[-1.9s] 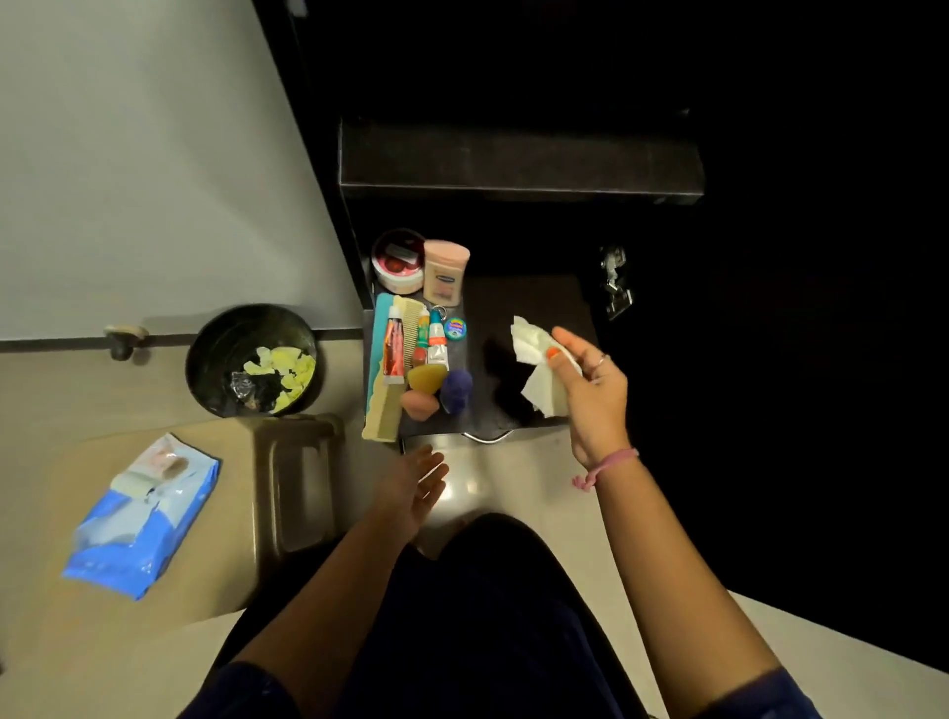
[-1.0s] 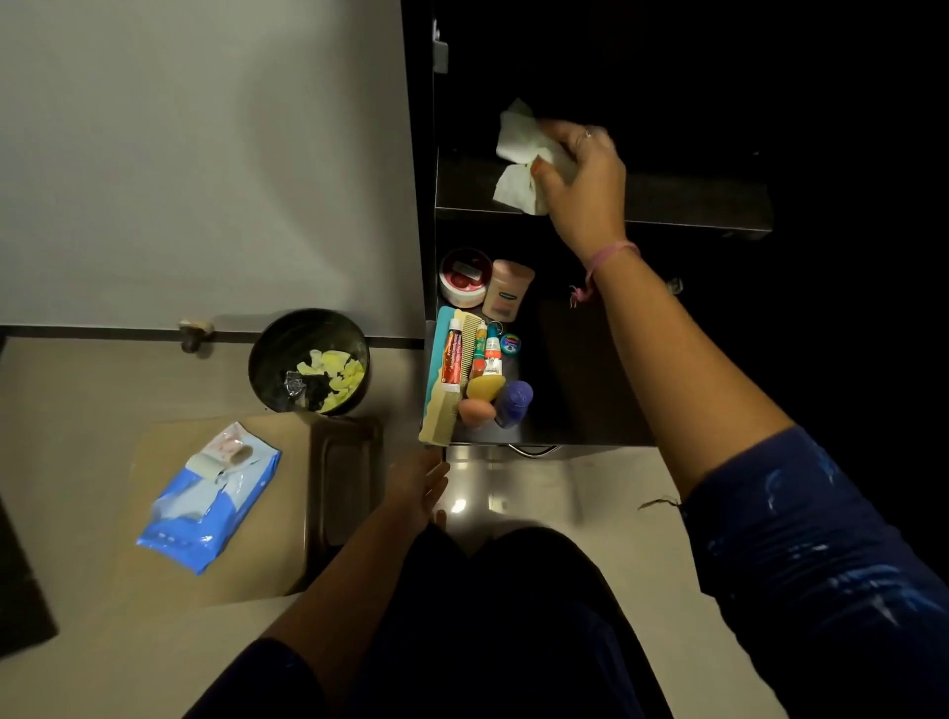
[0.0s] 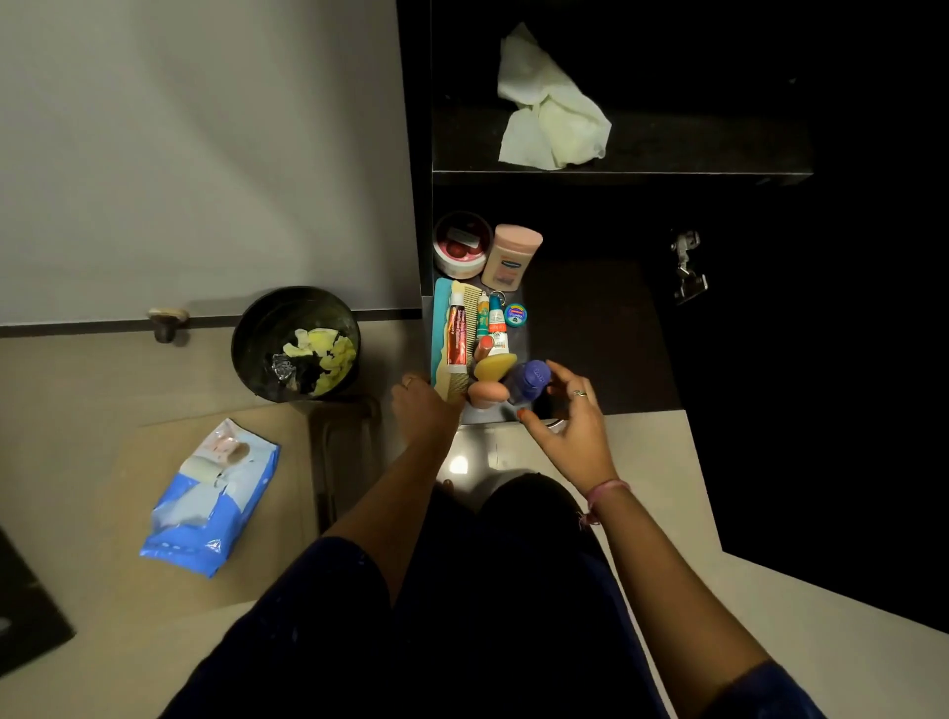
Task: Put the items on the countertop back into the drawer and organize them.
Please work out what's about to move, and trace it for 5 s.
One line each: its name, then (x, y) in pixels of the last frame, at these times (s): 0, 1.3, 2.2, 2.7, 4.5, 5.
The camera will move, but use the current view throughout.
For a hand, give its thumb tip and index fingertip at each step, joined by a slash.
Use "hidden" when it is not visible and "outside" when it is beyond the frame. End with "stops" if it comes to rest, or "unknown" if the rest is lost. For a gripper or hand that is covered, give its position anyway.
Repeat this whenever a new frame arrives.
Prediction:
cream and teal combs: (449, 341) (512, 318) (634, 326) (658, 324) (669, 308) (669, 308)
blue bottle: (528, 381) (650, 384) (690, 354) (690, 353) (703, 346) (703, 346)
pink lotion bottle: (510, 256) (510, 256) (510, 256) (510, 256) (621, 309) (622, 297)
left hand: (464, 393)/(420, 379) (494, 390)/(466, 365) (632, 377)/(601, 340) (636, 374)/(603, 352) unknown
right hand: (518, 409)/(544, 362) (626, 396)/(645, 390) (680, 364)/(696, 357) (664, 371)/(680, 364) (615, 312)/(627, 297) unknown

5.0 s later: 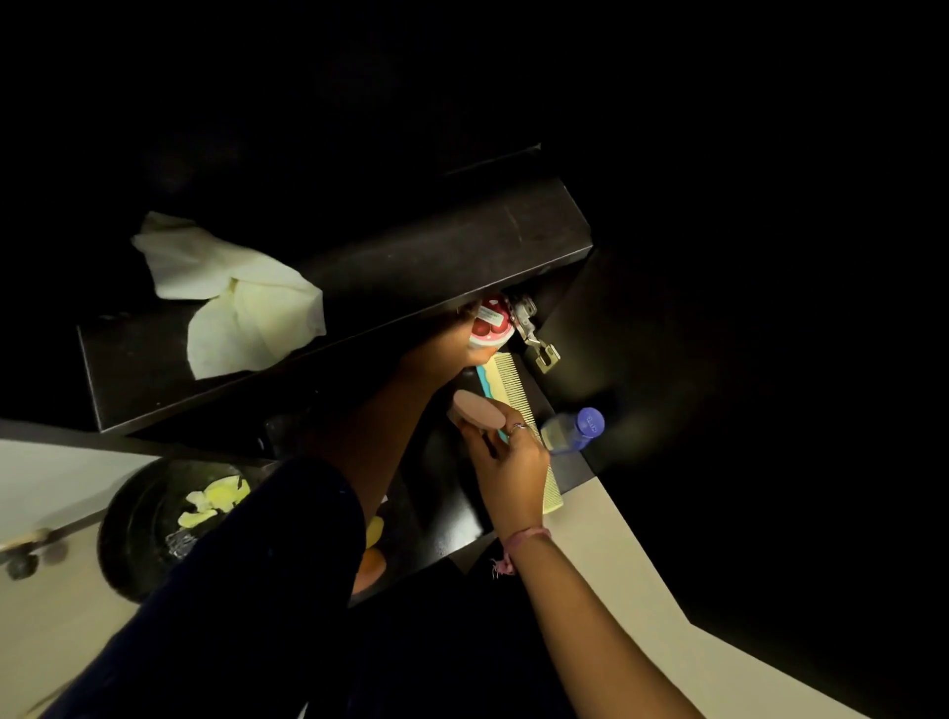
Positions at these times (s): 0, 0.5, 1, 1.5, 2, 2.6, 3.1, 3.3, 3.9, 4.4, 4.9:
pink lotion bottle: (471, 404) (468, 390) (424, 327) stops
yellow bottle: (374, 531) (374, 531) (374, 531) (374, 531) (374, 531) (360, 537) (467, 431) (475, 396) (466, 375) stops
small orange-capped bottle: (340, 515) (340, 515) (340, 515) (340, 515) (340, 515) (335, 517) (413, 392) (445, 359) (458, 346) stops

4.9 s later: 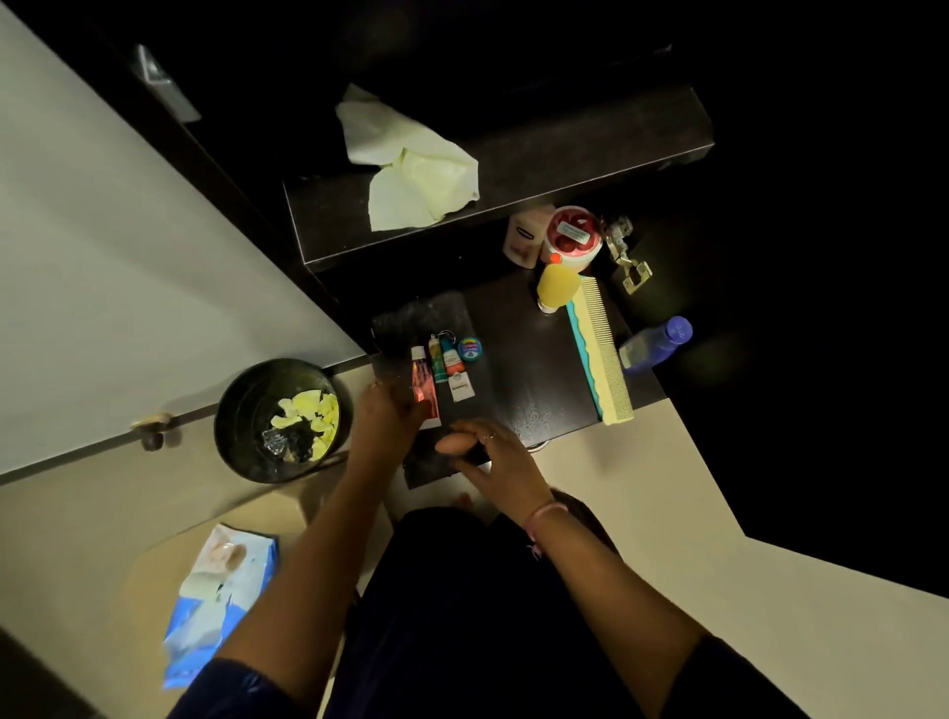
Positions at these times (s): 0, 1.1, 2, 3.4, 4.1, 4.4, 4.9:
peach bottle: (455, 443) (567, 308) stops
red tube with white cap: (423, 384) (422, 365) (612, 346) stops
white tube with teal cap: (455, 369) (455, 369) (455, 369) hidden (560, 357) stops
small green bottle with white cap: (436, 359) (436, 359) (436, 359) (440, 330) (537, 321) stops
small round blue tin: (469, 348) (469, 348) (469, 348) (465, 368) (578, 366) (577, 356) (578, 355)
left hand: (423, 404)/(414, 398) (435, 382)/(429, 386) (445, 370)/(442, 373) (450, 347)/(440, 350) (540, 328)/(534, 323) (545, 323)/(541, 313) (540, 328)/(531, 312)
right hand: (452, 463)/(452, 425) (510, 408)/(516, 393) (601, 373)/(602, 375) (446, 386)/(460, 358) (560, 365)/(584, 349) (568, 357)/(590, 329) (569, 363)/(591, 340)

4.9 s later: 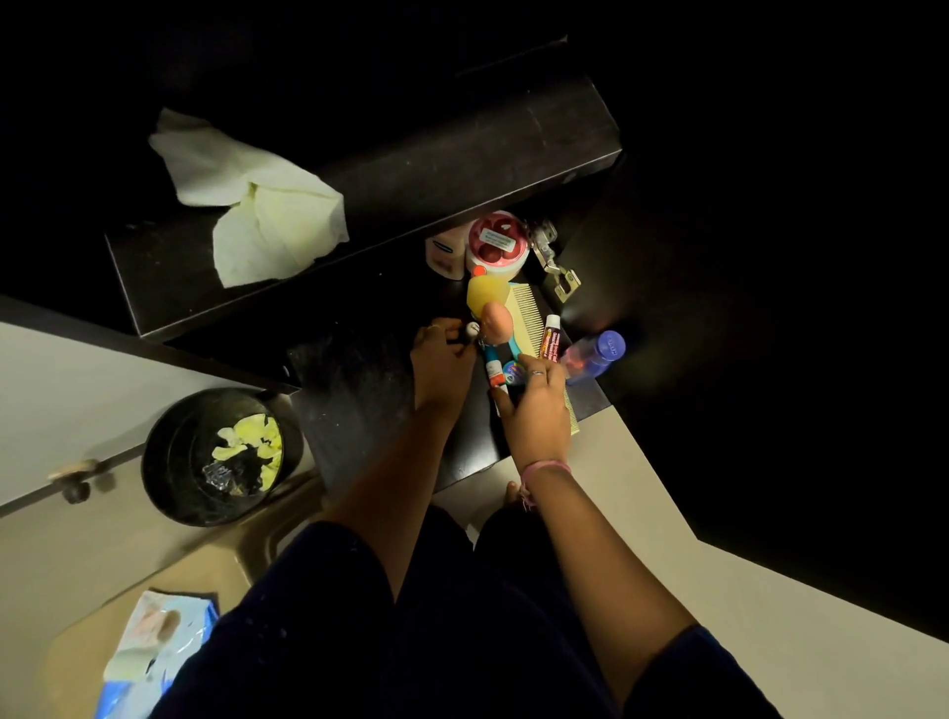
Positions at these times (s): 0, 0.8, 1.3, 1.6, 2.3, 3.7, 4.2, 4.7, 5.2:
white wet wipe: (255, 199) (255, 199) (274, 216) (384, 367) hidden (319, 491) (372, 293) (353, 515) (366, 320)
left hand: (471, 345)/(461, 328) (349, 418)/(364, 438) (270, 482)/(280, 496) (299, 501)/(313, 498) (327, 507)/(334, 490) (296, 526)/(329, 503) (331, 504)/(346, 505) stops
right hand: (502, 383)/(524, 355) (294, 185)/(291, 119) (303, 219)/(293, 182) (395, 379)/(391, 354) (311, 332)/(314, 335) (349, 528)/(334, 508) (398, 290)/(399, 291) (376, 532)/(364, 516) (388, 332)/(383, 317)

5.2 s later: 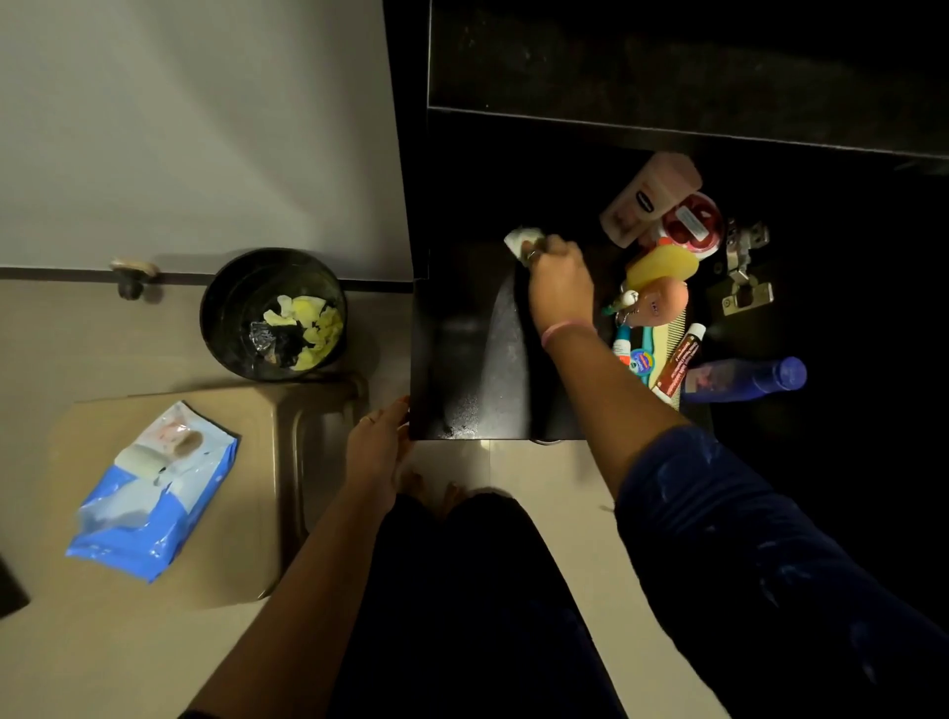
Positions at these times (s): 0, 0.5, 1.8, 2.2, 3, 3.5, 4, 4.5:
white wet wipe: (523, 243) (503, 323) (399, 428) (575, 399) (556, 318) (448, 400) (540, 219) (436, 301)
left hand: (410, 402)/(418, 407) (410, 403)/(420, 403) (360, 400)/(407, 413) (386, 398)/(412, 410) (379, 401)/(411, 413) (382, 400)/(409, 412) (384, 405)/(411, 411) (387, 414)/(404, 416)
right hand: (545, 263)/(541, 248) (529, 357)/(521, 342) (413, 473)/(400, 452) (584, 421)/(583, 416) (567, 340)/(564, 323) (469, 414)/(456, 400) (546, 241)/(540, 236) (440, 338)/(431, 302)

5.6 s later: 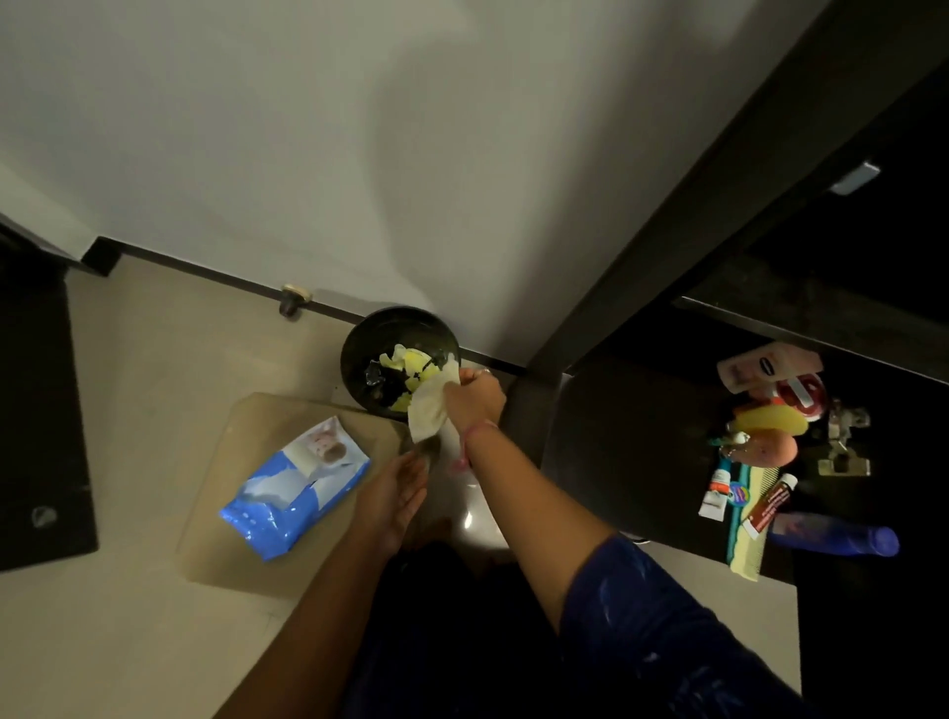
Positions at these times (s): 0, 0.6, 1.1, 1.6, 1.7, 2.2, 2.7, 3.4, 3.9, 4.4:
white wet wipe: (433, 403) (430, 376) (430, 376) (430, 376) (430, 376) (430, 376) (430, 376) (430, 376) (430, 376) hidden
cream and teal combs: (750, 519) (750, 519) (750, 519) (782, 497) (777, 492) (795, 495) (793, 569) (800, 581) (777, 563) outside
red tube with white cap: (768, 506) (768, 506) (768, 506) (768, 506) (768, 506) (781, 506) (812, 514) (826, 537) stops
left hand: (411, 458)/(421, 455) (484, 433)/(496, 440) (655, 533)/(672, 532) (772, 547)/(764, 539) (776, 548)/(765, 521) (766, 564)/(746, 543) (797, 560)/(781, 530) (690, 542)/(691, 531) (757, 490)/(736, 470) outside/(920, 273)
right hand: (452, 388)/(449, 377) (567, 474)/(560, 455) (774, 574)/(767, 573) (733, 541)/(749, 563) (731, 539)/(742, 559) (745, 577)/(759, 572) (754, 619)/(752, 614) (780, 638)/(761, 620) (824, 679)/(808, 640) outside

